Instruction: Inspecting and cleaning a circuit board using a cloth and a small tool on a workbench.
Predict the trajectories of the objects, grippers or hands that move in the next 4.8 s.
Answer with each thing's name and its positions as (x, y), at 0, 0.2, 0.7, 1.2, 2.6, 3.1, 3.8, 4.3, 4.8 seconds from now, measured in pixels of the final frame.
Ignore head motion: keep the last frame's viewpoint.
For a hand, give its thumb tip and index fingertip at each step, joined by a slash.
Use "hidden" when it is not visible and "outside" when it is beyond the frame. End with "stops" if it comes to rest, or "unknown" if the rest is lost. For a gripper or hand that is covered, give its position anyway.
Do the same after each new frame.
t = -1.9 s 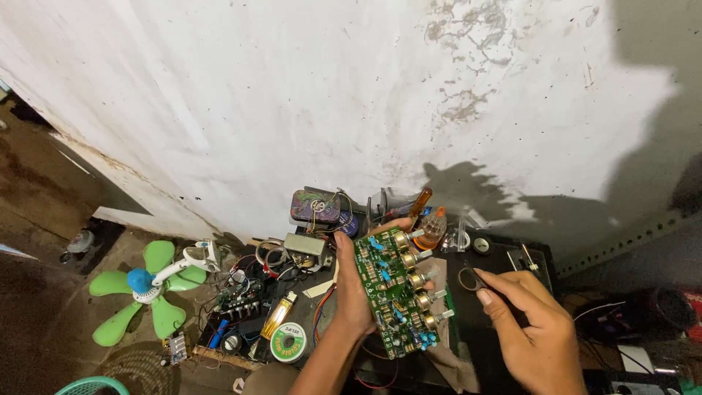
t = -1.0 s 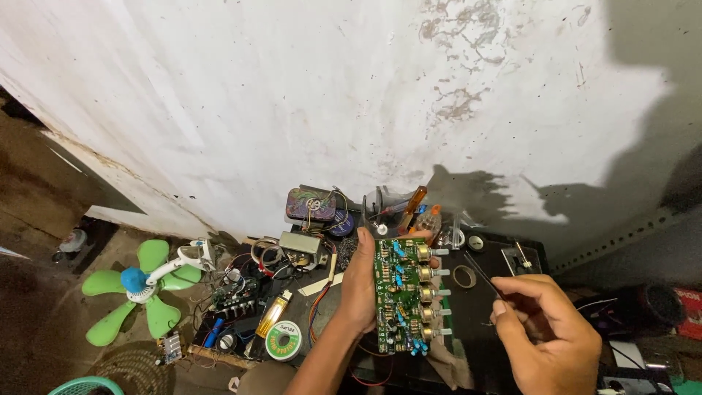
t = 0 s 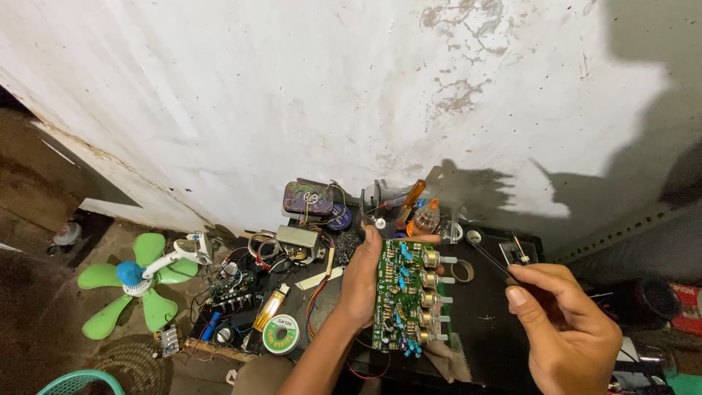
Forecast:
green circuit board with knobs: (408, 294) (408, 297) (384, 273) (356, 254) (302, 267) (323, 261) (347, 253) (360, 262) (344, 251)
metal tweezers: (493, 261) (492, 261) (511, 253) (479, 309) (488, 328) stops
beige cloth: (448, 358) (448, 358) (448, 358) (448, 358) (615, 345) outside outside hidden hidden
left hand: (369, 226)/(436, 239) (370, 226)/(436, 238) (333, 215)/(388, 209) (304, 213)/(349, 192) (233, 232)/(288, 197) unknown
right hand: (510, 288)/(514, 271) (510, 288)/(516, 270) (533, 278)/(524, 265) (488, 328)/(488, 333) (647, 288)/(644, 283) outside outside outside (442, 338)/(458, 337)

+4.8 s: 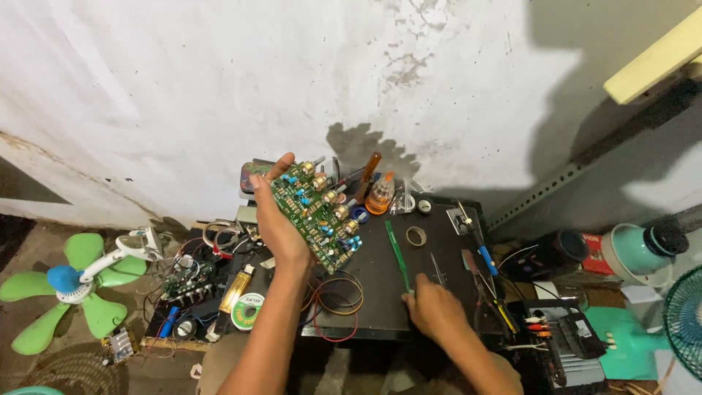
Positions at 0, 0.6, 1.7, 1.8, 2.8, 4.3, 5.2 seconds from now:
green circuit board with knobs: (316, 215) (288, 207) (279, 205) (280, 204) (406, 263) (388, 274) (397, 290)
metal tweezers: (438, 270) (438, 270) (433, 259) (433, 261) (453, 236) stops
green toothbrush: (398, 258) (422, 193) (352, 187) stops
left hand: (254, 179)/(292, 156) (216, 176)/(265, 149) (201, 173)/(253, 146) (203, 174)/(254, 148) (393, 220)/(391, 202) (405, 237)/(393, 197) (423, 258)/(410, 216)
right hand: (406, 296)/(419, 294) (478, 206)/(470, 192) (434, 262)/(448, 261) (435, 272)/(447, 268) (440, 272)/(440, 247) (412, 241)/(402, 214) (413, 246)/(411, 258)

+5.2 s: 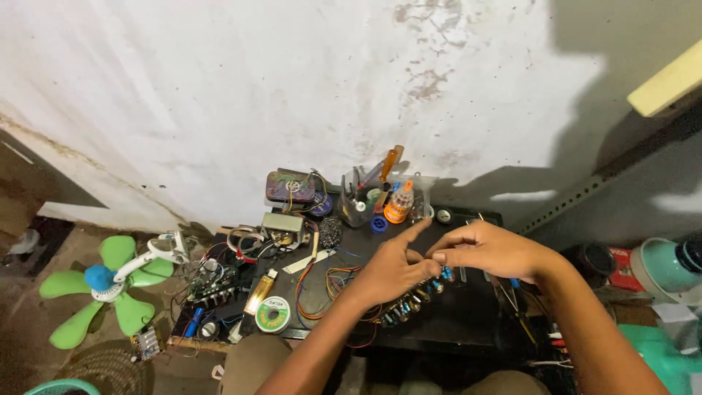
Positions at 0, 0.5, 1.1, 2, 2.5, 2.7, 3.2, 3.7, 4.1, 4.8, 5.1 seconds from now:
green circuit board with knobs: (417, 296) (449, 263) (440, 275) (419, 271) (416, 271) (415, 269) (414, 268) (415, 268) (414, 256) stops
left hand: (444, 265)/(430, 224) (436, 270)/(426, 236) (426, 288)/(417, 252) (408, 286)/(416, 236) (404, 287)/(413, 237) (402, 285)/(410, 234) (402, 285)/(409, 234) (404, 284)/(408, 233) (404, 271)/(403, 221) stops
right hand: (433, 253)/(431, 265) (467, 243)/(456, 233) (470, 270)/(462, 247) (449, 294)/(443, 258) (447, 292)/(440, 259) (445, 290)/(438, 257) (445, 288)/(435, 256) (445, 286)/(434, 254) (443, 268)/(436, 241) (442, 276)/(436, 244) (441, 274)/(436, 244)

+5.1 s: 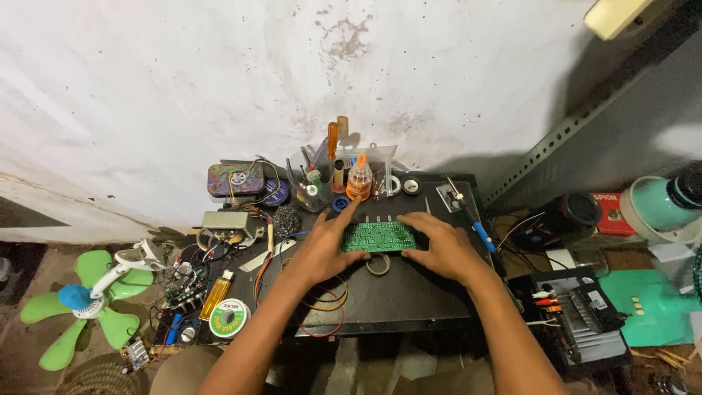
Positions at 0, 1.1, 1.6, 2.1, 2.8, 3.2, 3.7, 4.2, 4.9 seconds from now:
black power cord with plug: hidden hidden (534, 230) (563, 348) (535, 270) (502, 259) (499, 273) (522, 360) (513, 364)
left hand: (369, 259)/(361, 199) (366, 258)/(363, 202) (367, 235)/(370, 228) (341, 239)/(349, 209) (353, 238)/(370, 220) (401, 254)/(417, 239) (501, 258)/(492, 227) stops
right hand: (406, 252)/(399, 221) (410, 257)/(404, 225) (554, 213)/(548, 205) (570, 362)/(565, 354) (542, 275)/(529, 266) (500, 255)/(519, 272) (509, 276)/(492, 269) (525, 353)/(507, 366) (507, 377)/(515, 386)

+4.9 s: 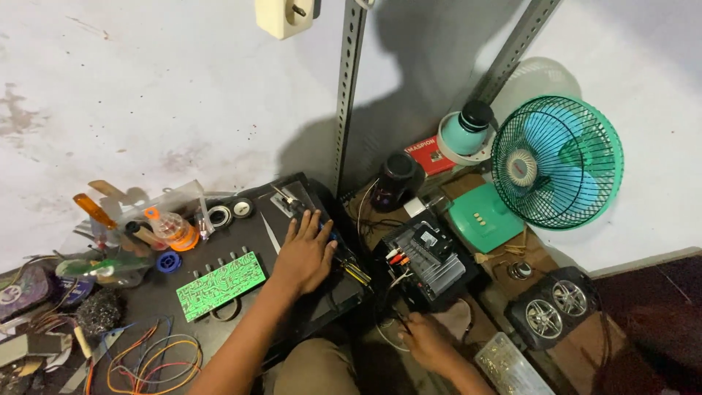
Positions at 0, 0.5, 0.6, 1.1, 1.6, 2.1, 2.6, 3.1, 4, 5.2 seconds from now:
black power cord with plug: (401, 320) (400, 293) (402, 291) (404, 245) (384, 225) (390, 231) (390, 231) (397, 206) (372, 196) (365, 187)
thin white cable: (363, 201) (363, 201) (363, 201) (363, 201) (363, 201) (363, 201) (363, 201) (363, 201) (363, 201) (372, 222)
left hand: (335, 242)/(330, 219) (336, 243)/(331, 221) (336, 243)/(331, 221) (337, 242)/(331, 219) (337, 238)/(329, 215) (335, 237)/(327, 214) (333, 238)/(327, 215) (339, 242)/(329, 216) (356, 210)/(356, 210) (349, 192)/(352, 199)
right hand: (399, 334)/(408, 338) (402, 300)/(386, 297) (402, 299)/(385, 301) (404, 250)/(404, 257) (406, 222)/(402, 214) (401, 233)/(395, 218) (407, 227)/(404, 229) (411, 202)/(404, 204) (373, 207)/(373, 212) (367, 201)/(365, 200)

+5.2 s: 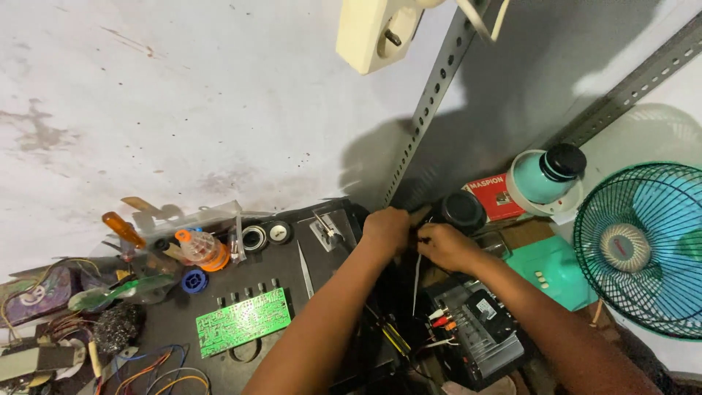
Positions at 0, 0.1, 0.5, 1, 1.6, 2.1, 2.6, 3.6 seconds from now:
black power cord with plug: (417, 228) (418, 230) (422, 234) (415, 226) (421, 215) (426, 220) (462, 223) (529, 185)
thin white cable: (418, 269) (436, 284) (432, 286) (437, 278) (422, 271) hidden hidden hidden
left hand: (398, 230)/(399, 238) (397, 231)/(398, 238) (399, 244)/(403, 250) (387, 230)/(392, 239) (409, 203)/(406, 207) (407, 234)/(408, 228) (399, 247)/(412, 247) (486, 323)/(504, 333)
right hand: (416, 244)/(414, 242) (424, 248)/(423, 247) (428, 251)/(430, 247) (421, 239)/(426, 238) (425, 243)/(427, 245) (421, 224)/(412, 217) (456, 212)/(448, 207) (520, 200)/(500, 204)

